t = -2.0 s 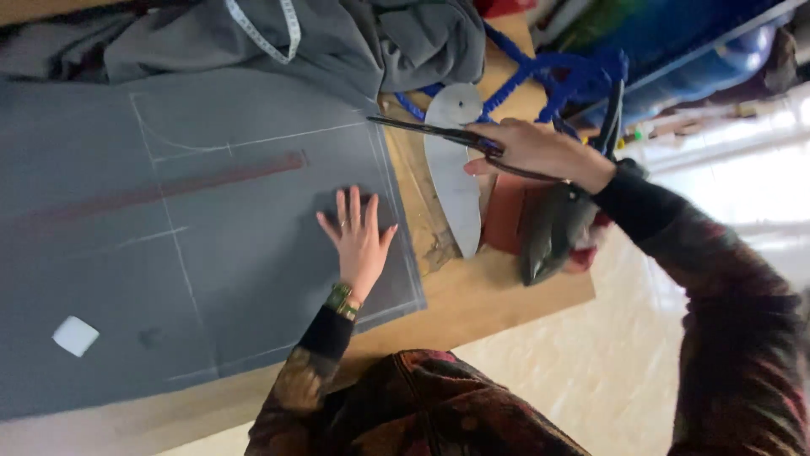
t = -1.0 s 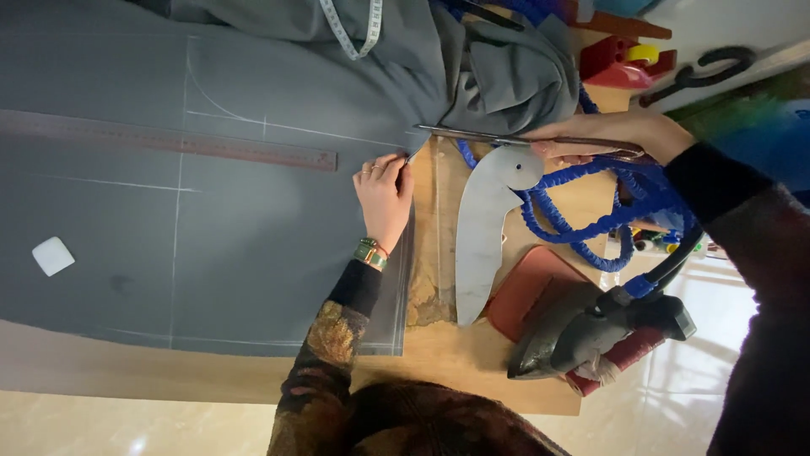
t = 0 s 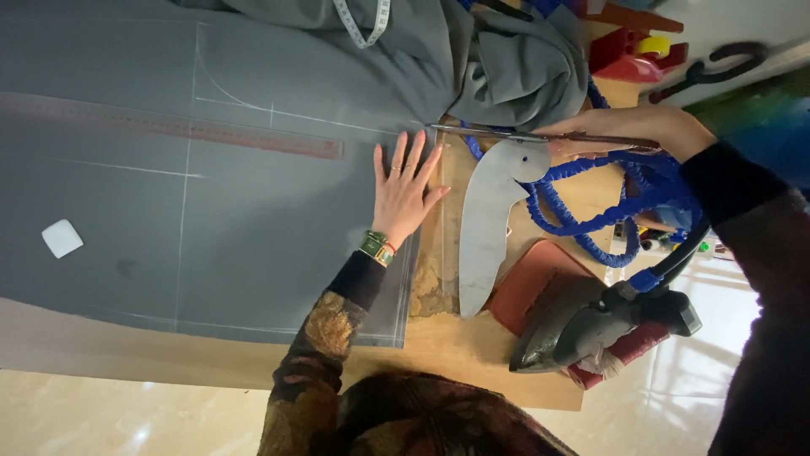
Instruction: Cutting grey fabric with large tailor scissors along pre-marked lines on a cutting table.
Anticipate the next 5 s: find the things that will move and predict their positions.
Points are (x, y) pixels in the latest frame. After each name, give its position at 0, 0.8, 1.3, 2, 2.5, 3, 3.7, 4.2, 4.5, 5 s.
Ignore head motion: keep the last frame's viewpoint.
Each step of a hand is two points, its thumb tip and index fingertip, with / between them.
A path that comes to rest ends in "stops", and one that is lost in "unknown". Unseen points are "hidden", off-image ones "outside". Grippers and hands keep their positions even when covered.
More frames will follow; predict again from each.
large tailor scissors: (538, 137) (527, 137) (526, 136) (520, 135) (508, 135) (502, 134) (463, 128) (439, 124) (432, 125) (398, 115)
left hand: (446, 184)/(439, 144) (444, 164)/(426, 127) (422, 155)/(397, 117) (435, 178)/(421, 161) (437, 178)/(421, 158) (437, 178)/(420, 158) (416, 172)/(421, 159) (415, 172)/(422, 163) stops
right hand: (545, 141)/(530, 134) (545, 144)/(526, 126) (547, 143)/(528, 131) (542, 147)/(520, 131) (536, 144)/(515, 123) (525, 151)/(510, 128) (485, 144)/(469, 132) (448, 138)/(472, 143) (436, 134)/(457, 139) (408, 125)/(432, 129)

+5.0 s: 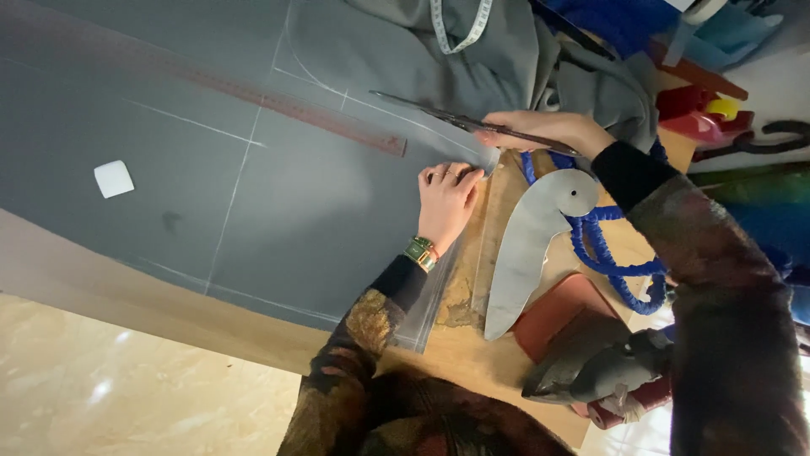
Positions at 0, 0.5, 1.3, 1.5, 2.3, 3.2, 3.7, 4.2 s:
large tailor scissors: (468, 122) (445, 116) (409, 110) (408, 111) (370, 119) (317, 103) (295, 106) (283, 93)
grey fabric: (291, 146) (291, 146) (291, 146) (291, 146) (291, 146) (291, 146) (270, 96) (271, 87)
left hand: (472, 184)/(481, 175) (473, 187)/(481, 175) (472, 186)/(479, 176) (471, 186)/(478, 176) (484, 232)/(492, 185) (320, 213)/(327, 179) (289, 37)/(297, 13) (293, 24)/outside
right hand: (477, 133)/(497, 142) (452, 129)/(471, 136) (410, 120)/(443, 128) (402, 118)/(434, 136) (358, 116)/(388, 152) (305, 102)/(332, 146) (287, 107)/(304, 157) (271, 100)/(299, 141)

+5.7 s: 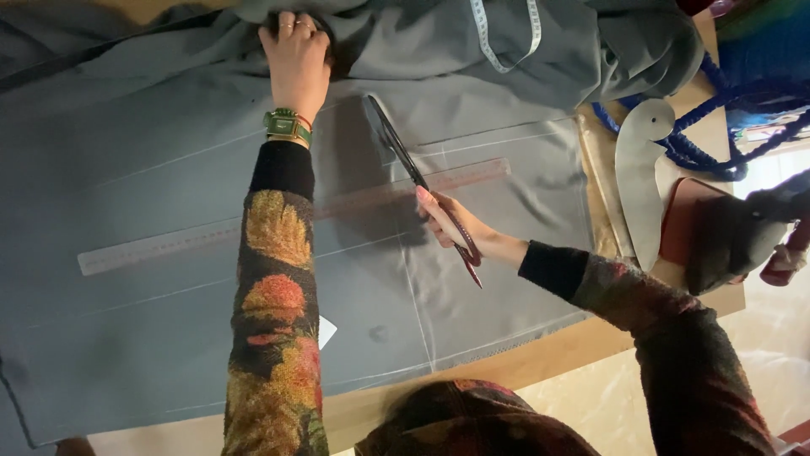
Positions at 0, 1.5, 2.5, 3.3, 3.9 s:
large tailor scissors: (419, 181) (411, 169) (445, 91) (417, 52) (401, 59)
grey fabric: (348, 171) (347, 173) (284, 189) stops
left hand: (322, 58)/(320, 46) (348, 101)/(349, 78) (401, 134)/(364, 104) stops
right hand: (418, 187)/(428, 218) (409, 172)/(421, 203) (467, 107)/(480, 115) (442, 63)/(428, 48) (424, 65)/(410, 73)

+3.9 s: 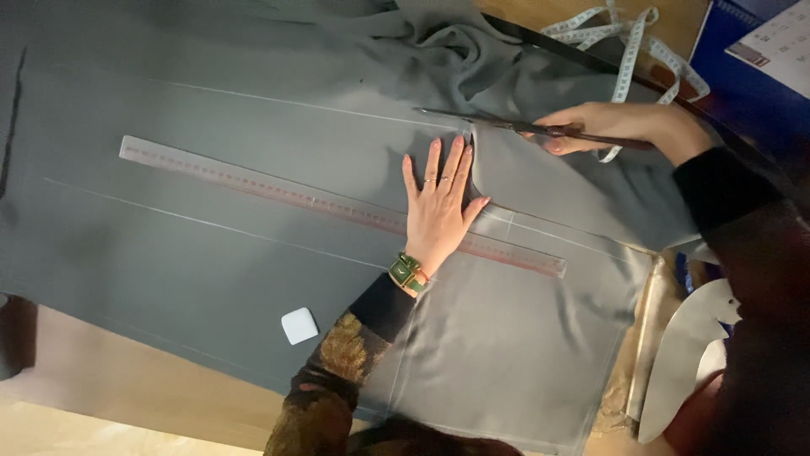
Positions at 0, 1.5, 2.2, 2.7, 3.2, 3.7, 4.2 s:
large tailor scissors: (526, 128) (442, 113) (407, 107) (382, 110) (360, 119) (350, 103) (350, 99)
left hand: (489, 197)/(468, 147) (491, 195)/(472, 147) (488, 197)/(471, 148) (487, 198)/(470, 149) (404, 198)/(382, 155) (370, 197)/(351, 146) (373, 197)/(354, 144)
right hand: (546, 147)/(526, 143) (458, 138)/(473, 137) (420, 133)/(438, 132) (390, 127)/(427, 127) (367, 144)/(407, 136) (363, 126)/(380, 129) (357, 118)/(395, 124)

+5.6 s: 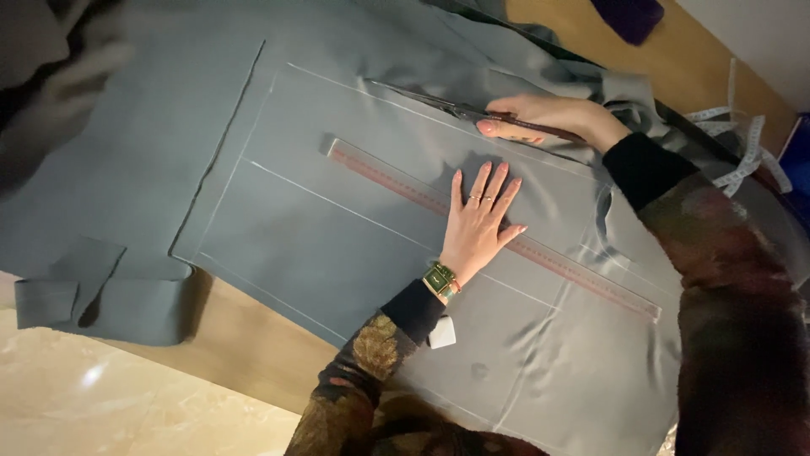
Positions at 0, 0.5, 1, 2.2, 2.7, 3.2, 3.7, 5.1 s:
large tailor scissors: (466, 111) (433, 98) (408, 92) (370, 87) (360, 86) (360, 86) (361, 87) (525, 397)
left hand: (524, 226)/(518, 179) (454, 160)/(402, 125) (448, 161)/(396, 127) (447, 162)/(395, 127) (448, 162)/(394, 127) (448, 162)/(395, 128) (448, 162)/(396, 128) (405, 183)/(396, 162)
right hand: (473, 128)/(499, 133) (441, 113)/(471, 123) (412, 108)/(452, 117) (371, 92)/(407, 120) (367, 90)/(387, 123) (367, 97)/(391, 122) (366, 96)/(392, 125) (543, 424)/(503, 411)

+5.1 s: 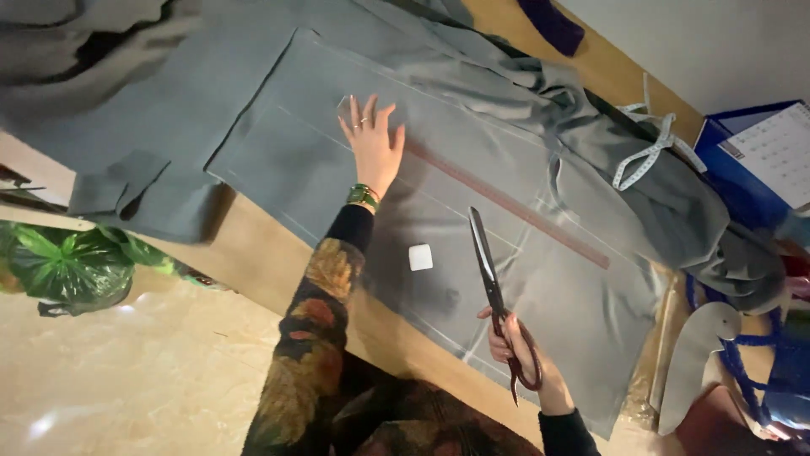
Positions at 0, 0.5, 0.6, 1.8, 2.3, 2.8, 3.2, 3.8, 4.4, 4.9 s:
large tailor scissors: (495, 299) (379, 248) (317, 189) (248, 76) (255, 41) (252, 38) (255, 39) (266, 112) (478, 340) (634, 429)
grey fabric: (335, 120) (335, 120) (284, 67) (240, 39) (231, 36) (227, 33) (226, 32) (239, 34) (288, 16) (438, 137)
left hand: (398, 125)/(391, 108) (269, 101)/(261, 74) (266, 89)/(262, 66) (232, 51)/(232, 41) (230, 51)/(226, 40) (227, 51)/(223, 41) (228, 53)/(225, 43) (236, 54)/(234, 45) (238, 47)/(229, 27) (307, 185)/(291, 158)
right hand: (510, 315)/(477, 319) (392, 254)/(367, 253) (337, 174)/(306, 208) (244, 57)/(245, 94) (248, 27)/(247, 64) (248, 23)/(243, 59) (252, 26)/(244, 59) (270, 111)/(259, 135) (457, 344)/(476, 345) (607, 431)/(632, 439)

